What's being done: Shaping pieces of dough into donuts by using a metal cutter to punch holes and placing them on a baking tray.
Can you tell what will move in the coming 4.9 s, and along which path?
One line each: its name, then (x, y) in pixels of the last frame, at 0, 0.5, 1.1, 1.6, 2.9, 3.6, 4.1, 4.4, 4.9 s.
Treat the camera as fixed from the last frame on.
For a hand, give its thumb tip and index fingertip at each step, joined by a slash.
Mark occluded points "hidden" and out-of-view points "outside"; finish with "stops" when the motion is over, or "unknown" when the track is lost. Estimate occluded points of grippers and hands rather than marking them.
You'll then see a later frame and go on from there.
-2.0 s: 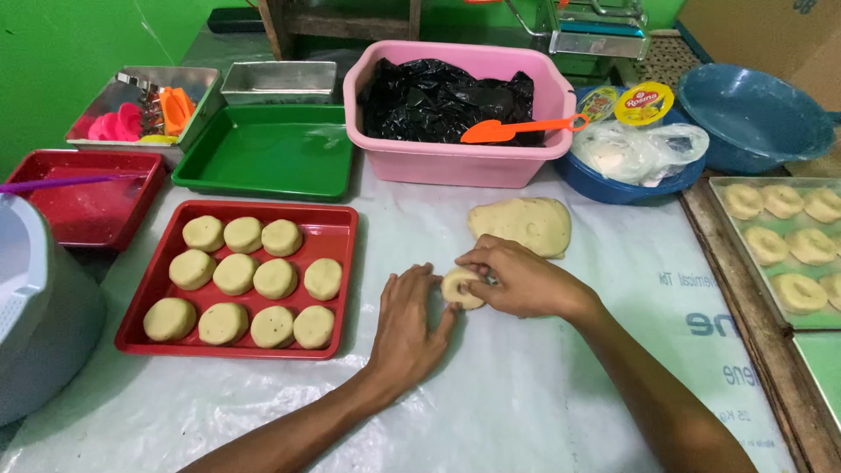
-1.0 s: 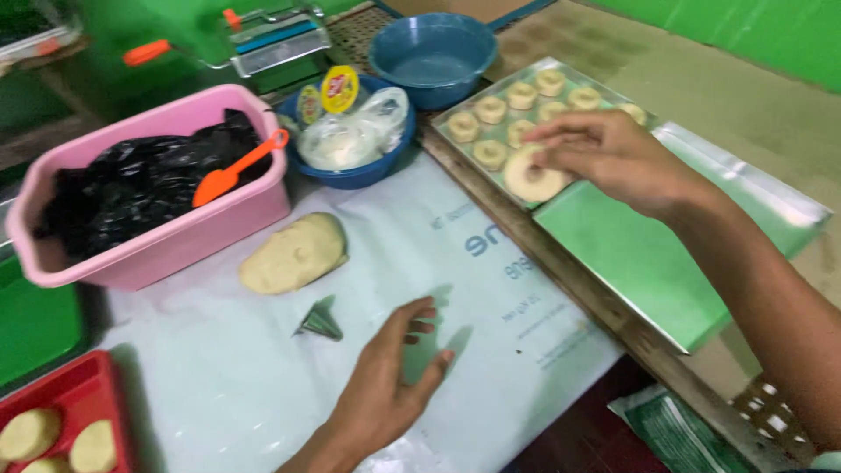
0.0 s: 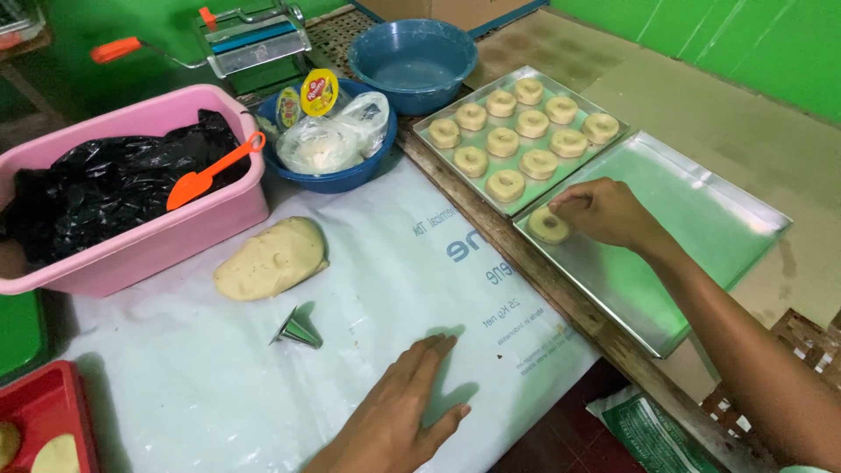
ring-shaped dough donut: (548, 225) hidden hidden hidden hidden (445, 291) stops
round dough piece: (7, 443) (7, 443) (7, 443) (19, 440) (39, 428) (223, 347) (228, 344) (234, 347) (260, 346)
metal cone cutter: (297, 330) (297, 330) (297, 330) (297, 330) (297, 330) (297, 330) (297, 330) (285, 347) (200, 333)
left hand: (464, 411)/(452, 341) outside/(288, 430) outside/(144, 464) outside/(143, 469) outside/(144, 454) (145, 380)/(178, 375) (178, 378)/(188, 364) (215, 396)/(169, 352) (229, 398)/(198, 365)
right hand: (560, 211)/(555, 209) (448, 226)/(437, 212) outside outside outside (153, 387)/(117, 366) (167, 380)/(153, 352) (266, 366)/(256, 356) (193, 349)/(175, 351)

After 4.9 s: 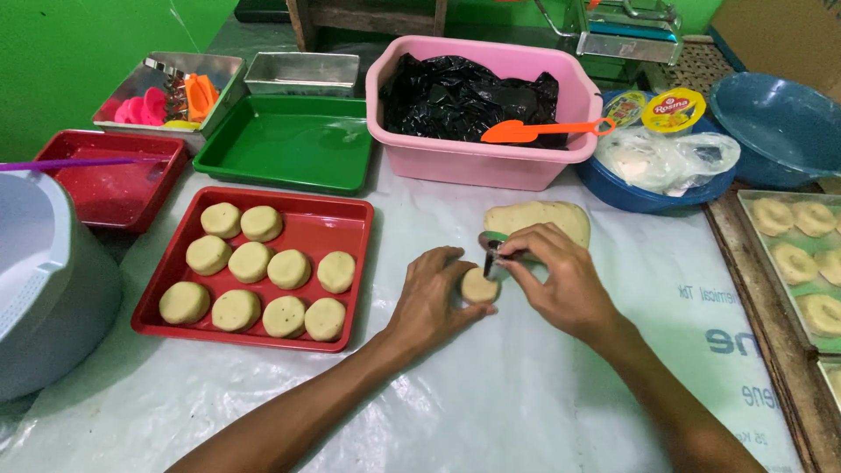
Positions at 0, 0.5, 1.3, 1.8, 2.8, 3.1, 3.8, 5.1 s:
metal cone cutter: (490, 250) (478, 260) (476, 262) (476, 264) (478, 270) (477, 275) (475, 265) (481, 274)
left hand: (489, 312)/(476, 272) (486, 315)/(474, 273) (485, 315)/(471, 275) (489, 304)/(475, 271) (482, 298)/(478, 259) (475, 309)/(470, 240) (475, 308)/(470, 240) (476, 310)/(462, 246)
right hand: (507, 261)/(501, 254) (492, 272)/(487, 270) (493, 270)/(484, 270) (496, 271)/(487, 273) (497, 284)/(465, 257) (497, 285)/(468, 263) (473, 282)/(498, 274) (475, 304)/(478, 267)

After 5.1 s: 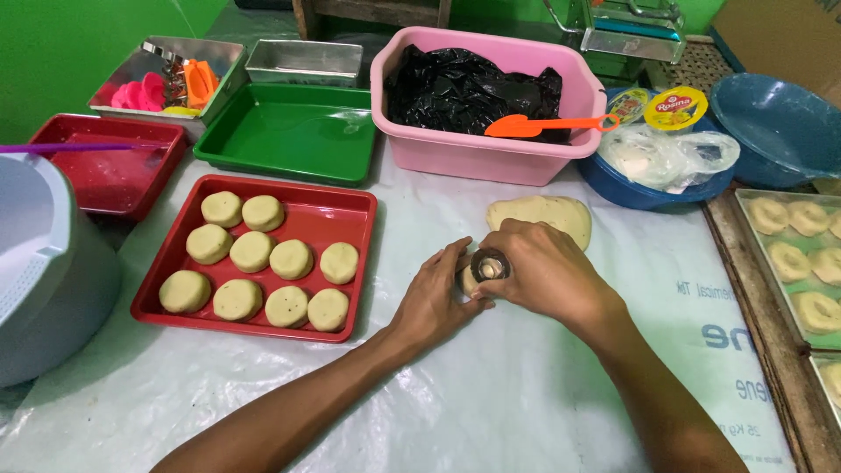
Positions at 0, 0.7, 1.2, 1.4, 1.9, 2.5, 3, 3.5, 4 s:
metal cone cutter: (489, 268) (490, 269) (484, 265) (486, 271) (481, 266) (485, 274) (502, 257) (527, 284) (525, 295)
left hand: (482, 305)/(469, 241) (482, 304)/(469, 243) (485, 308)/(469, 243) (485, 305)/(469, 241) (482, 306)/(468, 242) (479, 303)/(468, 241) (487, 308)/(477, 252) (492, 303)/(482, 284) (495, 307)/(481, 272)
right hand: (482, 298)/(485, 262) (505, 290)/(493, 260) (479, 280)/(511, 267) (505, 293)/(482, 254) (477, 287)/(498, 267) (491, 302)/(489, 269) (507, 281)/(497, 238) (534, 287)/(532, 270) (533, 292)/(522, 274)

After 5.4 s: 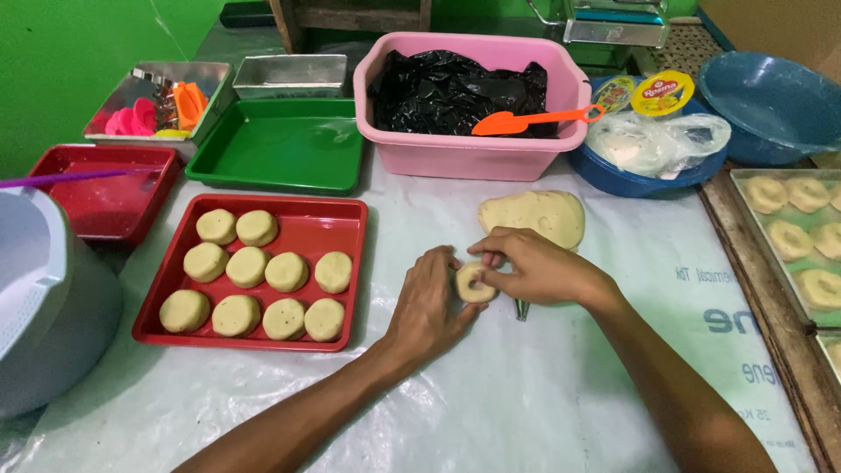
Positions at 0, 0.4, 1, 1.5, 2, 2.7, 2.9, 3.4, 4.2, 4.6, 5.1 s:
round dough piece: (476, 282) (489, 258) outside outside outside outside hidden hidden hidden hidden hidden
round dough piece: (256, 227) (256, 227) (256, 227) (256, 227) (256, 227) (256, 227) (256, 227) (256, 227) (257, 245) (264, 244) (269, 246)
left hand: (483, 306)/(460, 271) (487, 289)/(446, 227) (783, 463)/(804, 381) outside outside outside/(703, 437) (555, 430)/(568, 376) (409, 352)/(410, 321) (379, 336)/(376, 295) (376, 336)/(381, 312) (366, 325)/(376, 301)
right hand: (489, 277)/(489, 272) (492, 263)/(484, 243) outside outside outside outside (773, 302)/(762, 281) (431, 312)/(415, 294) (244, 262)/(228, 244) (250, 265)/(216, 243) (257, 269)/(238, 238)

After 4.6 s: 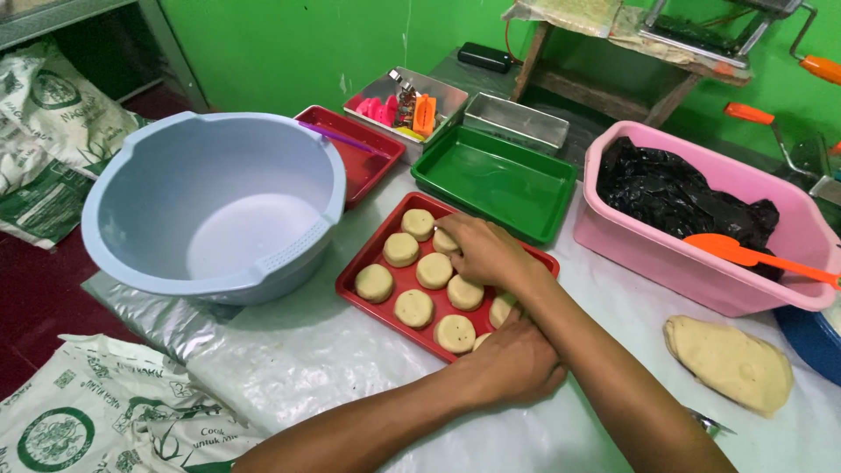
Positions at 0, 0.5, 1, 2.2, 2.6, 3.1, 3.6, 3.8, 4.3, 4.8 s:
round dough piece: (445, 239) (447, 242) (457, 252) (615, 342) (611, 358) (610, 365) (605, 347) (605, 353) stops
metal cone cutter: (707, 424) (707, 424) (707, 424) (707, 424) (707, 424) (707, 424) (707, 424) (693, 414) (683, 387) (697, 362)
left hand: (560, 371)/(564, 350) (554, 356)/(568, 338) (563, 356)/(562, 343) (656, 350)/(645, 357) (651, 359)/(644, 365) (666, 391)/(644, 339) (656, 392)/(650, 328) (635, 386)/(649, 338) (641, 383)/(651, 349) (658, 444)/(656, 366)
right hand: (458, 256)/(438, 226) (458, 260)/(453, 229) (468, 262)/(467, 242) (652, 379)/(666, 323) (644, 392)/(653, 333) (638, 397)/(647, 347) (674, 413)/(683, 343) (703, 422)/(703, 393) (708, 398)/(713, 393) (724, 357)/(729, 357)

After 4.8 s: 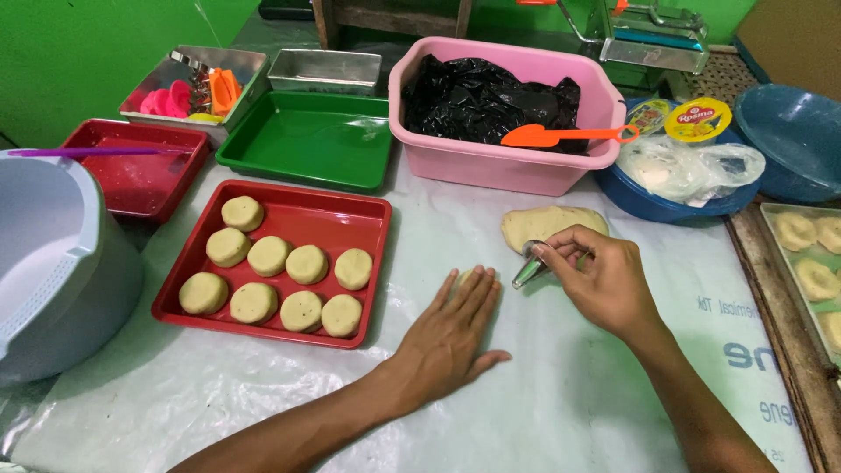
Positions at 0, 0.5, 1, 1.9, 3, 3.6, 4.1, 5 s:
metal cone cutter: (531, 265) (534, 264) (530, 245) (522, 246) (483, 261) (481, 274) (482, 278) (476, 264)
left hand: (508, 356)/(494, 283) (515, 356)/(487, 281) (506, 345)/(492, 281) (501, 340)/(491, 286) (477, 308)/(464, 249) (475, 296)/(479, 274) (484, 306)/(474, 260) (475, 292)/(477, 278)
right hand: (540, 255)/(546, 253) (540, 253)/(543, 241) (539, 255)/(538, 220) (531, 260)/(524, 229) (498, 274)/(480, 278) (496, 295)/(486, 283) (508, 294)/(469, 271) (467, 277)/(504, 270)

